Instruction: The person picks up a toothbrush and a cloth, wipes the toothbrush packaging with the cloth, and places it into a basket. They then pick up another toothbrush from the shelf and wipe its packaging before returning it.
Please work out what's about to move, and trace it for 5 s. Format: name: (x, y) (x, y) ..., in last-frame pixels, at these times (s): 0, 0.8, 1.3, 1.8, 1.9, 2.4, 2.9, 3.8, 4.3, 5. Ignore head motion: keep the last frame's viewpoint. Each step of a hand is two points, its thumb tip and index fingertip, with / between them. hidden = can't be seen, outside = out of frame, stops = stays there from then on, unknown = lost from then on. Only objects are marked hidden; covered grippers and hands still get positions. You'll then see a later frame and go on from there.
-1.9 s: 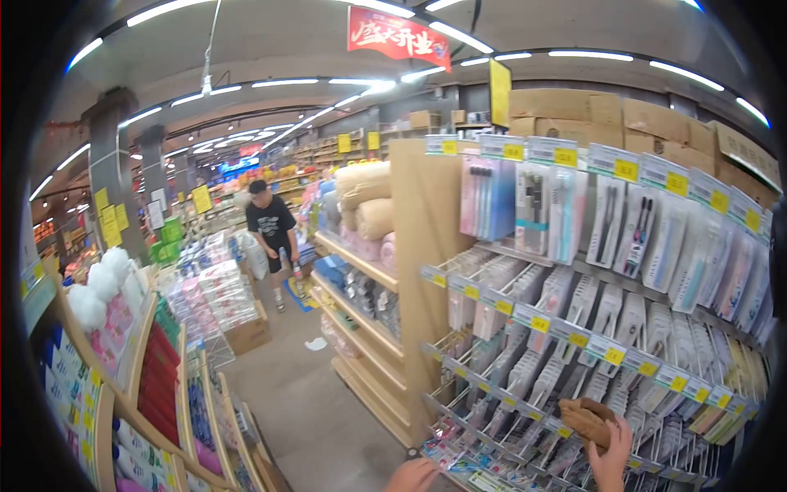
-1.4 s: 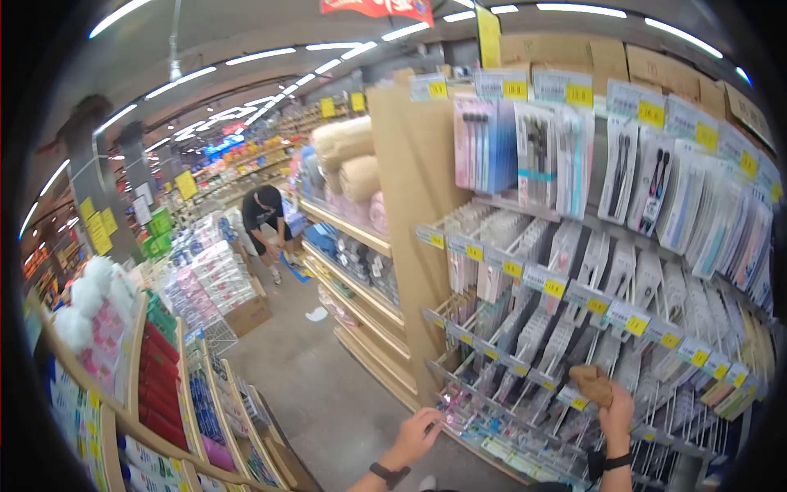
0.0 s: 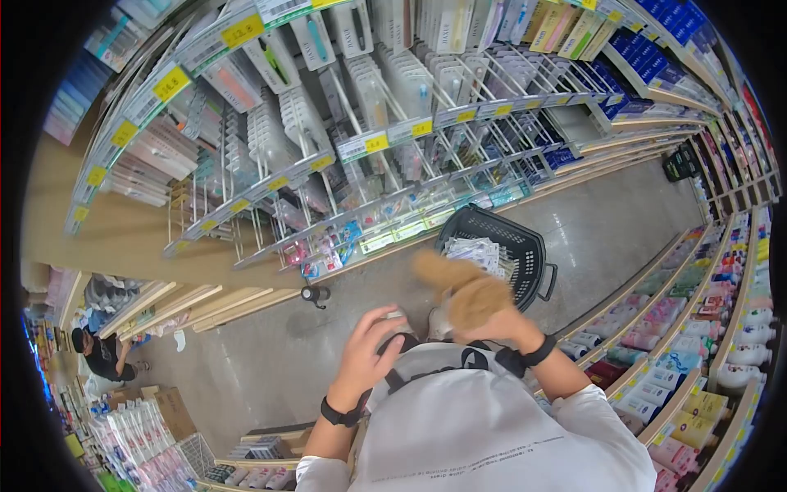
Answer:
brown cloth: (465, 290) (590, 272) (595, 232) (483, 229) (460, 226) (397, 223) (361, 215) (469, 191) (461, 205) (464, 203)
pink toothbrush in white packaging: hidden (571, 277) (577, 237) (468, 247) (439, 253) (365, 280) (329, 317) (390, 269) (395, 292) (412, 282)
left hand: (400, 339)/(401, 325) (370, 336)/(372, 327) (408, 320)/(408, 311) (472, 312)/(459, 290) (471, 311)/(452, 290) (385, 339)/(374, 320) (339, 353)/(344, 341) (356, 309)/(352, 303) (362, 315)/(358, 311) (398, 328)/(383, 293)
right hand: (457, 334)/(453, 297) (542, 302)/(563, 278) (557, 266)/(571, 240) (475, 289)/(470, 234) (455, 297)/(445, 239) (370, 302)/(368, 265) (341, 274)/(335, 249) (461, 219)/(462, 185) (481, 223)/(463, 197) (472, 223)/(470, 189)

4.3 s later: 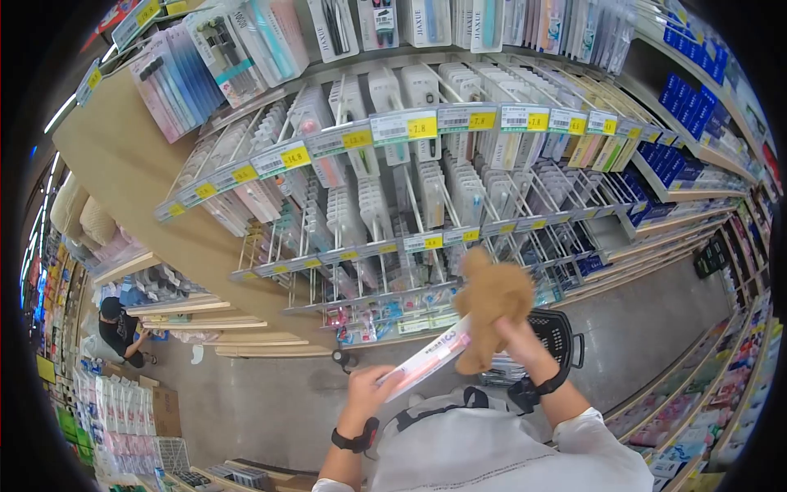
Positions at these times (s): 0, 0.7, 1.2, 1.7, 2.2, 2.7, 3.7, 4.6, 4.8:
brown cloth: (492, 301) (495, 300) (518, 289) (504, 300) (499, 308) (509, 297) (436, 343) (446, 342) (440, 343)
pink toothbrush in white packaging: (427, 360) (442, 353) (452, 342) (444, 352) (431, 347) (420, 331) (395, 321) (392, 305) (392, 315)
left hand: (397, 372)/(394, 370) (423, 388)/(419, 357) (427, 384)/(417, 353) (425, 389)/(415, 358) (417, 390)/(399, 367) (406, 379)/(388, 365) (414, 368)/(410, 355) (410, 368)/(406, 347) (413, 368)/(406, 344)
right hand: (503, 316)/(493, 295) (497, 316)/(500, 289) (518, 303)/(504, 292) (500, 315)/(497, 293) (496, 333)/(489, 300) (527, 296)/(505, 280) (436, 359)/(436, 324) (446, 368)/(444, 332) (439, 375)/(436, 345)

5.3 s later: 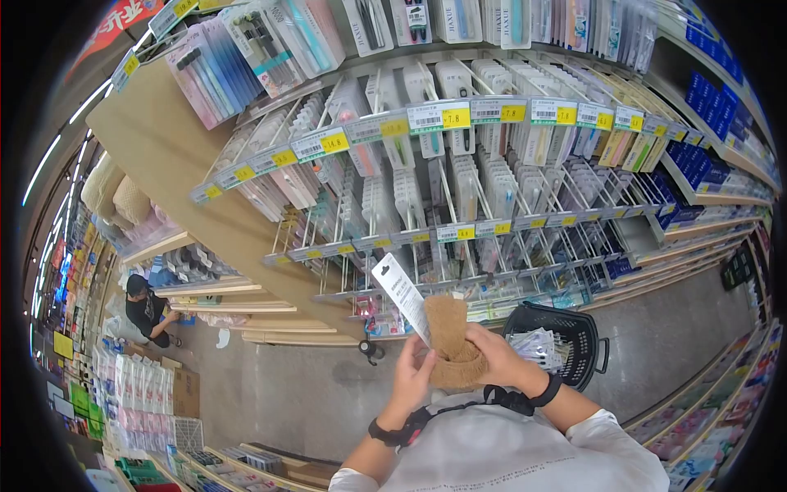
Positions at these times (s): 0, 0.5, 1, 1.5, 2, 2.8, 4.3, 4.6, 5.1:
brown cloth: (451, 342) (470, 332) (519, 285) (498, 305) (525, 294) (523, 294) (558, 327) (529, 333) (523, 326)
pink toothbrush in white packaging: (405, 300) (407, 319) (457, 334) (466, 362) (467, 348) (473, 353) (498, 343) (501, 359) (495, 352)
left hand: (434, 351)/(426, 331) (412, 350)/(413, 332) (442, 367)/(443, 348) (453, 381)/(455, 358) (447, 378)/(452, 359) (456, 385)/(458, 366) (459, 355)/(456, 341) (469, 357)/(468, 344) (488, 353)/(487, 345)
right hand: (460, 374)/(455, 334) (484, 353)/(481, 317) (518, 304)/(534, 269) (493, 314)/(508, 281) (532, 285)/(523, 275) (520, 293)/(525, 273) (556, 328)/(563, 307) (538, 350)/(538, 323) (526, 351)/(527, 324)

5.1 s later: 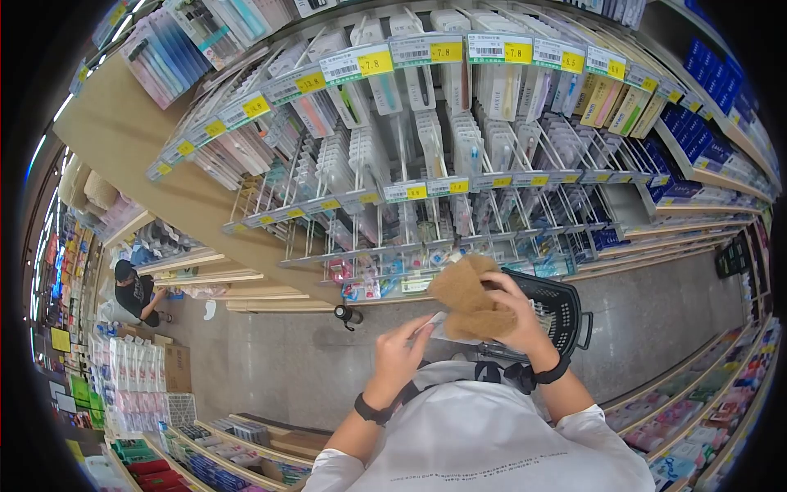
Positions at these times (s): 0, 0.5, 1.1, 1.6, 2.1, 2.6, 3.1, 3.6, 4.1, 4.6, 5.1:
brown cloth: (472, 299) (463, 314) (528, 284) (537, 261) (518, 256) (479, 307) (476, 333) (494, 305) (461, 322) (506, 285) (511, 334)
pink toothbrush in white packaging: (439, 326) (458, 327) (489, 323) (495, 285) (483, 276) (485, 250) (448, 269) (439, 264) (450, 257) (429, 304) (440, 314)
left hand: (431, 327)/(431, 317) (451, 331)/(452, 322) (470, 355)/(469, 346) (455, 333)/(447, 333) (445, 322)/(432, 327) (451, 324)/(449, 323) (439, 336)/(439, 332) (437, 324)/(441, 321) (441, 331)/(444, 319) (401, 320)/(397, 319) (390, 322)/(382, 308)
right hand: (475, 327)/(477, 297) (467, 333)/(470, 311) (524, 284)/(531, 266) (550, 247)/(543, 238) (521, 246)/(519, 237) (474, 303)/(473, 287) (472, 336)/(469, 315) (499, 304)/(498, 292) (456, 320)/(455, 304) (508, 282)/(521, 253) (500, 321)/(500, 280)

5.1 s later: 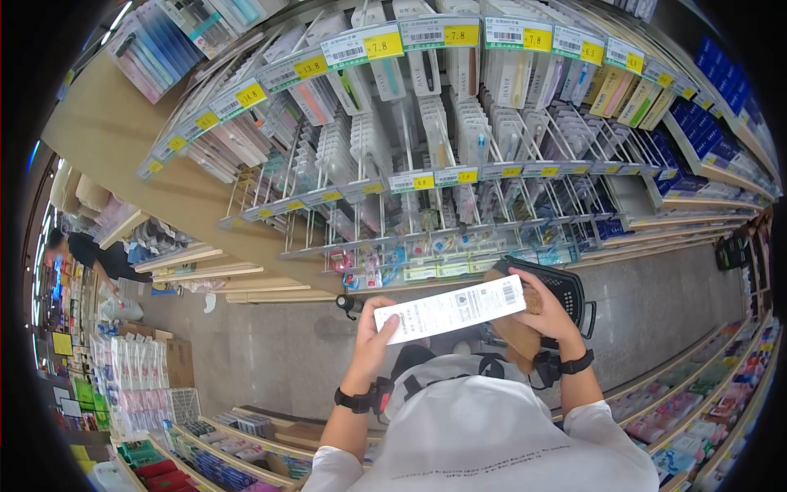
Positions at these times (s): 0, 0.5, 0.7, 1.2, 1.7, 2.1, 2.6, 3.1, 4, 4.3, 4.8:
brown cloth: (521, 330) (525, 339) (525, 340) (526, 337) (528, 328) (508, 324) (519, 291) (465, 281) (487, 277) (462, 297) (465, 293)
pink toothbrush in white packaging: (450, 310) (462, 318) (463, 316) (466, 313) (469, 296) (441, 278) (399, 283) (447, 275) (463, 288) (460, 266) (472, 275)
left hand: (399, 319)/(389, 305) (419, 335)/(408, 308) (424, 332)/(414, 311) (424, 328)/(417, 308) (418, 314)/(405, 281) (401, 290)/(387, 269) (391, 274)/(381, 256) (442, 298)/(435, 266) (444, 325)/(442, 314) (435, 315)/(433, 312) (441, 312)/(438, 300)
right hand: (511, 316)/(510, 274) (525, 309)/(519, 295) (525, 308)/(519, 294) (525, 305)/(520, 293) (532, 292)/(526, 278) (501, 300)/(499, 281) (517, 292)/(528, 258) (471, 296)/(480, 250) (487, 263)/(491, 246) (459, 285)/(467, 262) (465, 294)/(470, 260)

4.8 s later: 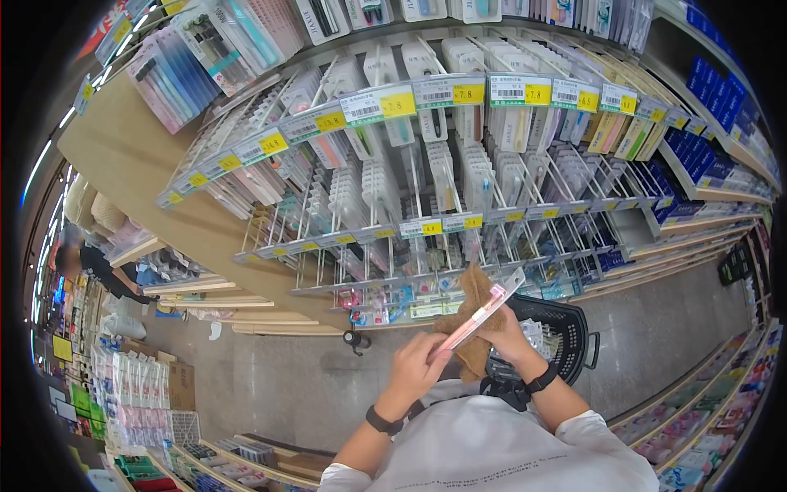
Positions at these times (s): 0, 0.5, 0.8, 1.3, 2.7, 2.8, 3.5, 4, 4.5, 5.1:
brown cloth: (471, 332) (476, 316) (496, 302) (522, 307) (510, 322) (509, 322) (472, 353) (484, 346) (491, 330) (516, 308)
pink toothbrush in white packaging: (477, 316) (488, 314) (488, 316) (489, 324) (478, 339) (475, 339) (459, 324) (465, 336) (472, 319) (472, 330)
left hand: (449, 350)/(446, 339) (458, 350)/(450, 336) (459, 350)/(449, 334) (457, 346)/(456, 343) (445, 357)/(446, 358) (443, 356)/(444, 357) (430, 343)/(437, 347) (440, 348)/(449, 360) (455, 367)/(457, 363) (442, 369)/(441, 365)
right hand: (471, 333)/(476, 301) (478, 326)/(486, 298) (507, 306)/(506, 291) (527, 303)/(524, 281) (522, 306)/(511, 294) (520, 306)/(510, 294) (463, 342)/(461, 323) (488, 337)/(476, 311) (485, 320)/(488, 300) (530, 295)/(520, 279)

